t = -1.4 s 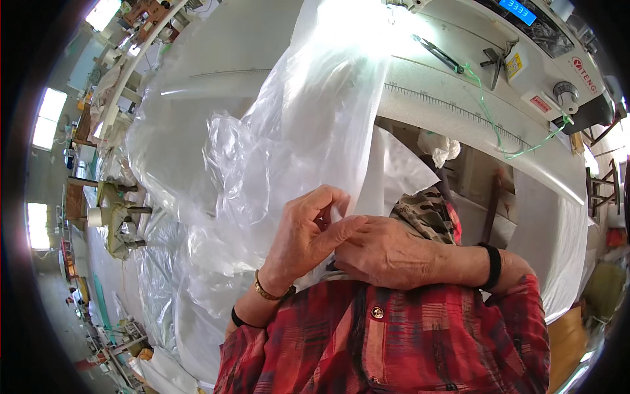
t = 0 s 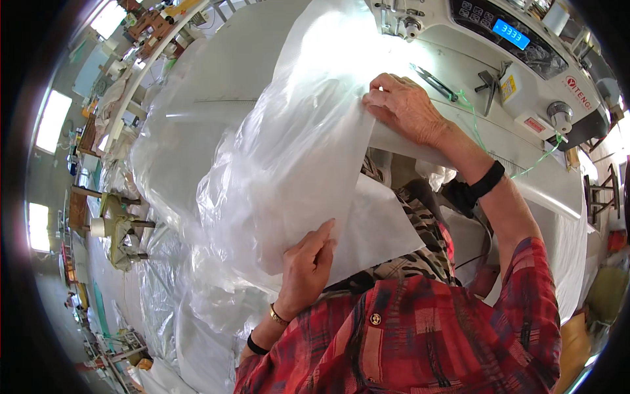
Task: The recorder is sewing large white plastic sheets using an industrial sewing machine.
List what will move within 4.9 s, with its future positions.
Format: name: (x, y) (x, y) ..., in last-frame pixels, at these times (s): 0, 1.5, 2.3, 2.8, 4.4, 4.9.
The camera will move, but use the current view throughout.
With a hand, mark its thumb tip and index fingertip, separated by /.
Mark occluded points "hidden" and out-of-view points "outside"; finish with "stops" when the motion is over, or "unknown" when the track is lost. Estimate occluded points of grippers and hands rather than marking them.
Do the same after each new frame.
clear plastic sheet: (281, 158) (289, 129) (279, 148) (279, 148) (285, 132) (222, 51)
white woven sheet: (340, 202) (369, 178) (349, 209) (361, 204) (339, 192) (261, 152)
left hand: (329, 246)/(333, 225) (394, 137)/(394, 105) (304, 237)/(309, 237) (280, 241)/(290, 231) (144, 203)/(140, 196) (80, 97)/(86, 93)
right hand: (373, 109)/(369, 98) (386, 98)/(376, 71) (405, 169)/(412, 151) (380, 175)/(379, 178) (433, 197)/(418, 190) (334, 200)/(338, 210)

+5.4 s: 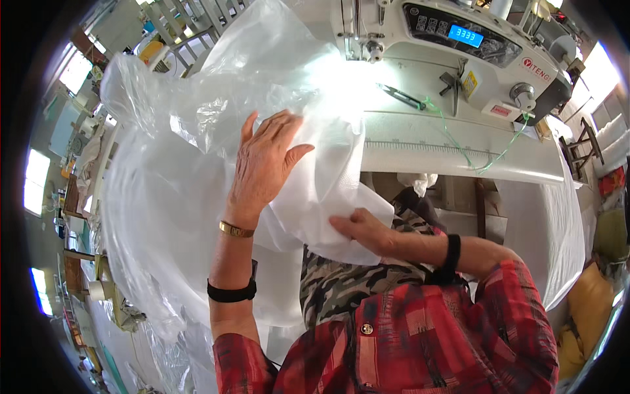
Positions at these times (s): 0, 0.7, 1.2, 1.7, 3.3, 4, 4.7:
clear plastic sheet: (212, 128) (227, 128) (239, 148) (254, 162) (268, 168) (272, 195) (264, 209)
white woven sheet: (315, 192) (330, 192) (357, 191) (357, 191) (357, 191) (357, 191) (317, 241)
left hand: (308, 153)/(296, 127) (291, 165)/(288, 162) (303, 239)/(302, 234) (351, 272)/(345, 261) (323, 228)/(327, 236) (345, 247)/(341, 252) (360, 251)/(357, 249)
right hand: (330, 222)/(329, 235) (367, 208)/(374, 184) (326, 226)/(325, 222) (339, 242)/(330, 244) (344, 237)/(343, 246) (387, 195)/(391, 186) (365, 270)/(361, 267)

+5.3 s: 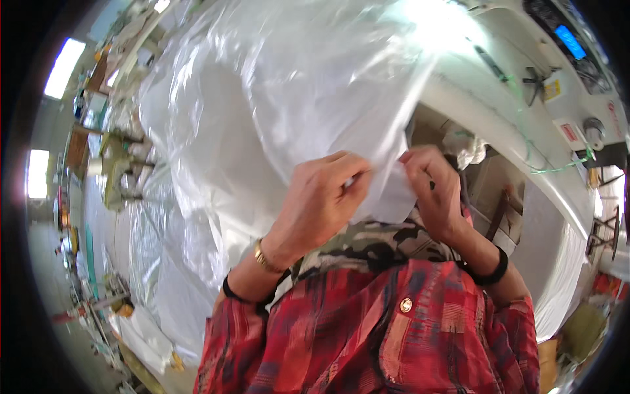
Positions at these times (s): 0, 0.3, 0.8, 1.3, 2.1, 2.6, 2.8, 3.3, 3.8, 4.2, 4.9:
clear plastic sheet: (305, 84) (306, 29) (315, 45) (330, 39) (355, 1) outside outside outside outside stops
white woven sheet: (359, 138) (356, 83) (358, 111) (366, 102) (392, 58) (425, 85) (425, 93) (399, 88) (373, 110) (408, 118) (351, 99)
left hand: (373, 176)/(372, 173) (345, 154)/(348, 148) (369, 200)/(377, 187) (361, 205)/(380, 173) (385, 152)/(398, 139) (425, 61)/(426, 64) (421, 42)/(422, 44) (299, 113)/(298, 105) (321, 104)/(308, 103) (344, 129)/(340, 125) (228, 100)/(224, 107)
right hand: (400, 182)/(402, 159) (312, 181)/(306, 175) (450, 70)/(440, 64) (434, 52)/(431, 47) (427, 57)/(438, 42) (433, 56)/(438, 44) (435, 59)/(435, 47) (446, 50)/(453, 33) (403, 139)/(395, 139) (468, 157)/(451, 142) (407, 161)/(399, 164)

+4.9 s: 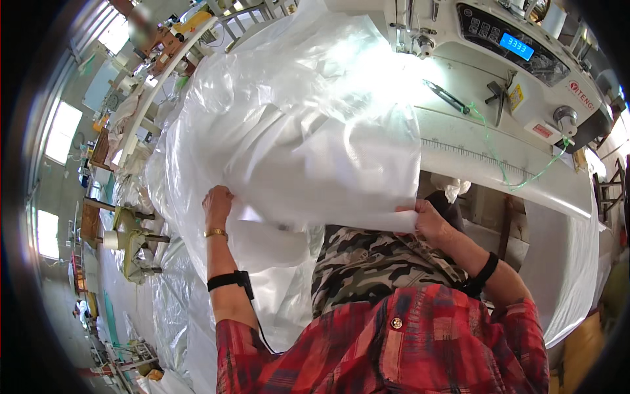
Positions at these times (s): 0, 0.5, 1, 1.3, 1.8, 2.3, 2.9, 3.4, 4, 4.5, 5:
clear plastic sheet: (276, 84) (276, 84) (264, 137) (270, 156) (288, 151) (298, 151) (305, 156) (300, 165) (302, 160) (293, 164) (306, 155)
white woven sheet: (335, 172) (352, 173) (369, 191) (369, 191) (369, 191) (369, 191) (369, 191) (387, 183) (354, 176) (337, 184) (352, 176)
left hand: (230, 184)/(229, 191) (276, 77)/(287, 59) (307, 222)/(299, 224) (335, 260)/(329, 257) (343, 213)/(340, 204) (345, 202)/(334, 200) (378, 204)/(372, 200) (381, 204)/(381, 201) (390, 214)/(383, 211) (380, 215)/(381, 189) (382, 223)/(386, 196)
right hand: (397, 212)/(391, 216) (402, 213)/(399, 213) (420, 204)/(426, 183) (377, 183)/(370, 176) (354, 237)/(347, 244) (357, 245)/(353, 252) (367, 284)/(370, 269) (400, 220)/(398, 221) (377, 261)/(384, 259) (374, 226)/(368, 215) (407, 114)/(404, 101)

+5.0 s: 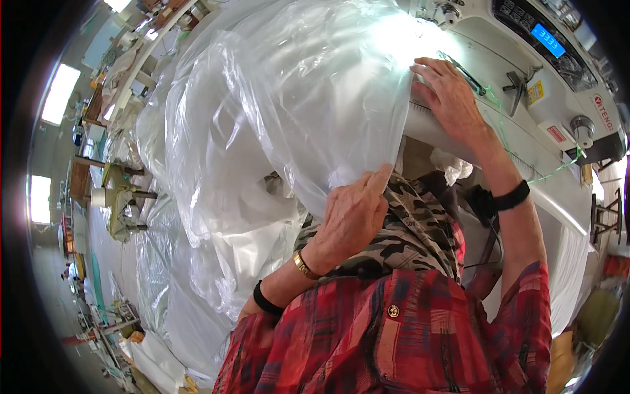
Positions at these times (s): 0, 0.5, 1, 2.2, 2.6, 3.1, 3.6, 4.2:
clear plastic sheet: (300, 108) (313, 70) (295, 66) (287, 55) (298, 42) (264, 55) (273, 46) (275, 27)
white woven sheet: (349, 138) (368, 106) (353, 86) (326, 93) (326, 92) (353, 105) (276, 104) (276, 104)
left hand: (376, 195)/(384, 166) (384, 157)/(397, 145) (407, 78)/(408, 76) (243, 99)/(216, 82) (212, 91)/(218, 69) (341, 71)/(368, 56) (316, 62)/(301, 58) (320, 32)/(302, 55)
right hand: (418, 83)/(417, 69) (408, 78)/(414, 62) (417, 76)/(417, 63) (408, 117)/(408, 88) (408, 129)/(408, 114) (405, 84)/(400, 76) (409, 47)/(404, 46) (360, 66)/(353, 70)

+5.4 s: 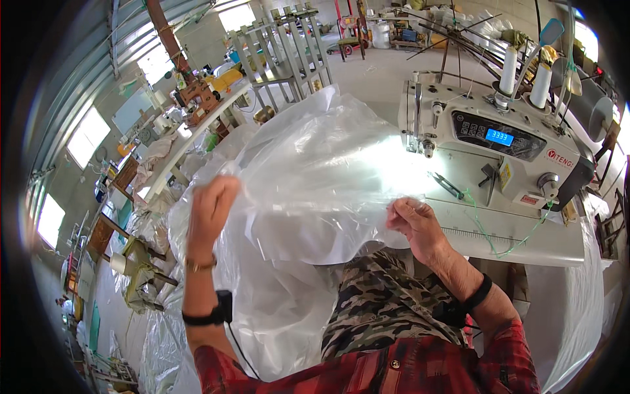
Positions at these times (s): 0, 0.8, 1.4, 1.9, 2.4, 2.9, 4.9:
clear plastic sheet: (300, 177) (303, 187) (313, 184) (310, 194) (318, 192) (318, 177) (328, 194)
left hand: (230, 187)/(234, 187) (361, 212)/(371, 198) (382, 198)/(386, 183) (382, 189)/(374, 188) (385, 167)/(373, 173) (385, 162)/(380, 167) (401, 220)/(397, 217)
right hand: (397, 202)/(389, 211) (383, 251)/(382, 247) (396, 236)/(394, 196) (397, 227)/(398, 198) (417, 262)/(424, 245) (397, 191)/(406, 188) (416, 243)/(421, 225)

